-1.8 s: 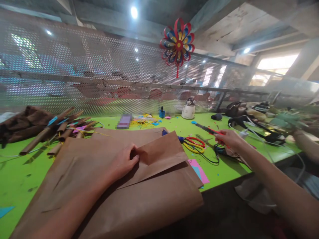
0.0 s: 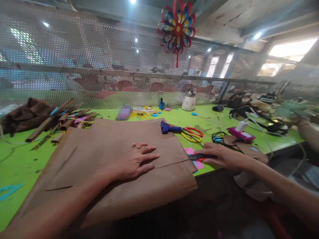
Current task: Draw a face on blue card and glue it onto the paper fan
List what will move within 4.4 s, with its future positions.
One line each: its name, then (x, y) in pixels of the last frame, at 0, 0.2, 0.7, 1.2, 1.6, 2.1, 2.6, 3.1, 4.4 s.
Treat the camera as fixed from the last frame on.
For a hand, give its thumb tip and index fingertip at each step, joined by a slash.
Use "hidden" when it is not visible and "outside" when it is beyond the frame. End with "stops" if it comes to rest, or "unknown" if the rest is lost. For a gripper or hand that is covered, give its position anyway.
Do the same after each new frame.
red and black scissors: (201, 157) (202, 158) (202, 159) (202, 160) (201, 160) (204, 164) (204, 164) (201, 167) (194, 165)
right hand: (204, 162)/(194, 155) (205, 162)/(194, 154) (207, 163)/(197, 156) (207, 164)/(197, 157) (206, 165)/(196, 157) (209, 168)/(199, 159) (211, 169)/(200, 160) (206, 173)/(199, 162) (197, 171)/(188, 162)

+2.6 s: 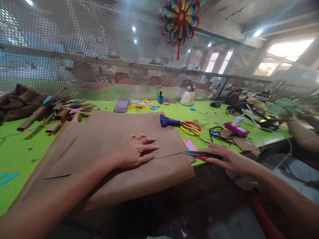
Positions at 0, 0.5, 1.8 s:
red and black scissors: (201, 155) (199, 158) (192, 155)
right hand: (208, 160)/(198, 151) (204, 163)/(197, 154) (195, 161)/(186, 153)

